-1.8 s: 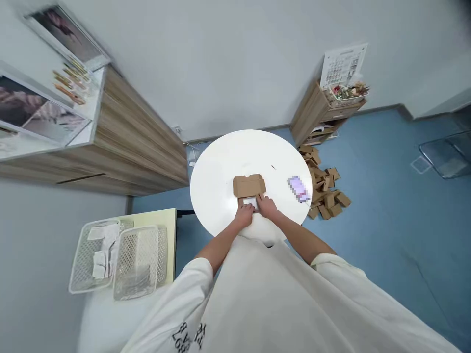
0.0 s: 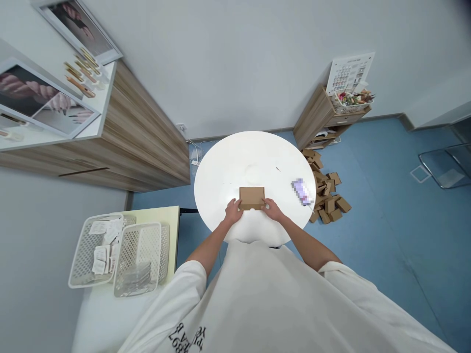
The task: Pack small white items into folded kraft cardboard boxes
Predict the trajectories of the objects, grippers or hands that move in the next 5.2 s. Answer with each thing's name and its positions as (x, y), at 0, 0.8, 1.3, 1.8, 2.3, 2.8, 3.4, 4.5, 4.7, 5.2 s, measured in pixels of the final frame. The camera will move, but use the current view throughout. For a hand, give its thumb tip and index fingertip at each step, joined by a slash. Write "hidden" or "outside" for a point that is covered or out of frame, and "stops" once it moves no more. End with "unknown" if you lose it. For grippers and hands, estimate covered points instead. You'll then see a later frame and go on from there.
kraft cardboard box: (252, 197) (253, 198) (253, 198) (253, 199) (253, 198) (253, 202) (249, 213) (336, 200) (366, 180) hidden
left hand: (244, 209)/(242, 201) (242, 198)/(241, 193) (241, 200)/(244, 193) (241, 201)/(243, 194) (243, 210)/(243, 195) (241, 211)/(242, 201) (241, 225)/(240, 212) (327, 216)/(326, 200) (344, 206)/(344, 190) (323, 208)/(323, 194)
right hand: (262, 207)/(262, 199) (265, 197)/(265, 191) (266, 199)/(265, 190) (266, 200)/(264, 191) (261, 208)/(264, 194) (263, 204)/(268, 193) (258, 223)/(260, 215) (352, 211)/(350, 206) (368, 207)/(372, 198) (348, 203)/(342, 197)

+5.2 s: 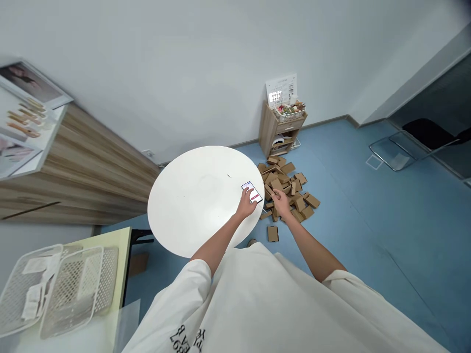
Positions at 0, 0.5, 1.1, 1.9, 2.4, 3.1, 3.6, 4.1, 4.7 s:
clear plastic case: hidden hidden hidden hidden (74, 309) (44, 333) (136, 261) (199, 232) (210, 223)
left hand: (255, 202)/(254, 190) (226, 216)/(224, 205) (148, 272)/(146, 259) (50, 349)/(50, 328) (55, 329)/(50, 309) outside/(10, 347) (118, 272)/(121, 264) (189, 238)/(188, 237) (202, 233)/(203, 226)
right hand: (273, 194)/(273, 190) (241, 203)/(240, 200) (158, 254)/(159, 249) (68, 308)/(66, 310) (68, 305)/(77, 300) (61, 294)/(72, 294) (127, 267)/(133, 270) (201, 232)/(203, 225) (214, 226)/(212, 221)

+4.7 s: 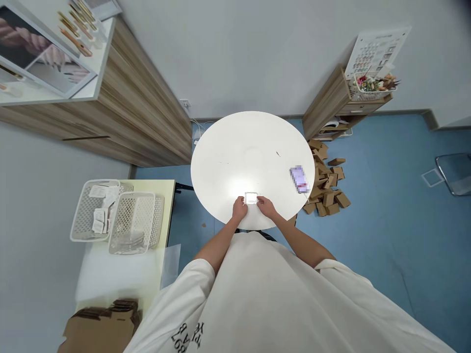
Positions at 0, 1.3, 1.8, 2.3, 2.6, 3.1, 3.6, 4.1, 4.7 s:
left hand: (245, 207)/(245, 200) (246, 194)/(246, 192) (245, 199)/(241, 190) (244, 205)/(240, 196) (237, 204)/(236, 197) (186, 211)/(186, 204) (99, 229)/(101, 222) (96, 220)/(93, 216) (95, 217)/(84, 214)
right hand: (259, 204)/(256, 198) (256, 194)/(252, 196) (256, 194)/(253, 193) (257, 199)/(255, 196) (254, 196)/(250, 193) (200, 201)/(195, 200) (123, 220)/(120, 221) (98, 218)/(96, 220) (101, 216)/(100, 218)

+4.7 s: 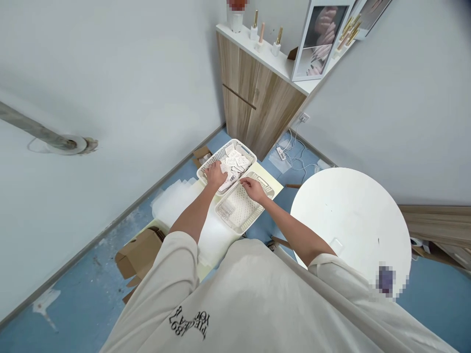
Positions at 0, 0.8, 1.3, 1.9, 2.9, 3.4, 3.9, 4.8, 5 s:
clear plastic case: (336, 247) (336, 247) (336, 247) (336, 247) (335, 253) (339, 252) (333, 248) (326, 240) (316, 232)
white card of dark press-on nails: (223, 176) (295, 195) (374, 259) (381, 286) (377, 277) (377, 277) (354, 261) (333, 244) (321, 234)
left hand: (226, 173)/(222, 164) (286, 189)/(284, 187) (340, 235)/(336, 233) (333, 256)/(331, 250) (340, 251)/(336, 240) (342, 248)/(342, 240) (327, 252)/(332, 248) (316, 255)/(322, 251) (308, 248)/(314, 242)
right hand: (244, 184)/(240, 182) (288, 189)/(285, 187) (352, 243)/(348, 240) (351, 271)/(349, 270) (352, 259)/(348, 252) (366, 257)/(354, 251) (346, 263)/(341, 254) (328, 263)/(328, 249) (318, 254)/(319, 240)

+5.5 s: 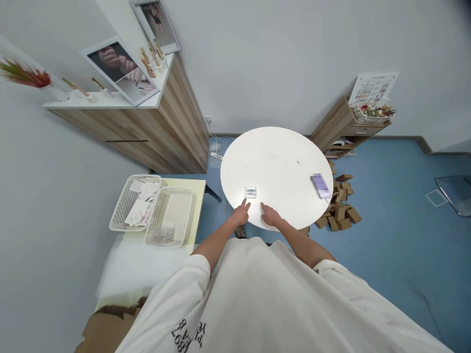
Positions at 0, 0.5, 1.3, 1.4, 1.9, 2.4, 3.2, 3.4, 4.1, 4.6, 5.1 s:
white foam wrap sheet: hidden (158, 262) (158, 262) (158, 262) (158, 264) (171, 262) (241, 223) (256, 214) (265, 210) (256, 197) (266, 173)
left hand: (247, 216)/(250, 204) (237, 250)/(236, 235) (185, 296)/(186, 280) (184, 296)/(185, 280) (182, 296)/(184, 280) (195, 284)/(199, 268) (250, 225)/(248, 213) (257, 218)/(255, 209) (251, 210)/(250, 205) (257, 183)/(258, 182) (282, 172)/(284, 168)
right hand: (263, 216)/(262, 203) (253, 238)/(248, 228) (205, 278)/(204, 272) (202, 279)/(203, 274) (198, 274)/(202, 268) (225, 260)/(223, 252) (283, 202)/(280, 194) (291, 194)/(288, 188) (288, 201)/(282, 193) (288, 203)/(284, 199) (288, 208)/(283, 199)

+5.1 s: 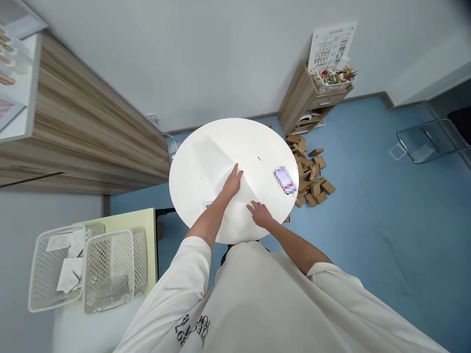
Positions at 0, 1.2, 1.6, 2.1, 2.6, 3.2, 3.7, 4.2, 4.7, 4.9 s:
clear plastic case: (208, 206) (243, 204) (242, 204) (241, 204) (240, 203) (240, 203) (241, 203) (243, 203) (241, 208) (241, 210)
white card of dark press-on nails: (208, 206) (244, 204) (243, 204) (241, 204) (241, 204) (241, 203) (241, 203) hidden hidden hidden
white foam wrap sheet: (227, 178) (233, 189) (233, 190) (231, 188) (231, 188) (231, 187) (231, 187) stops
left hand: (240, 179)/(242, 173) (242, 212)/(244, 201) (241, 211)/(244, 200) (236, 216)/(236, 212) (239, 216)/(244, 210) (234, 215)/(233, 206) (224, 215)/(229, 213) (240, 214)/(243, 203) (238, 216)/(240, 206) (239, 218)/(239, 210)
right hand: (254, 216)/(248, 207) (257, 220)/(252, 215) (255, 220)/(252, 216) (250, 209)/(250, 207) (249, 202)/(250, 202) (248, 204)/(249, 204) (250, 202)/(251, 203) (247, 198)/(249, 199) (246, 214)/(242, 207) (247, 214)/(243, 210)

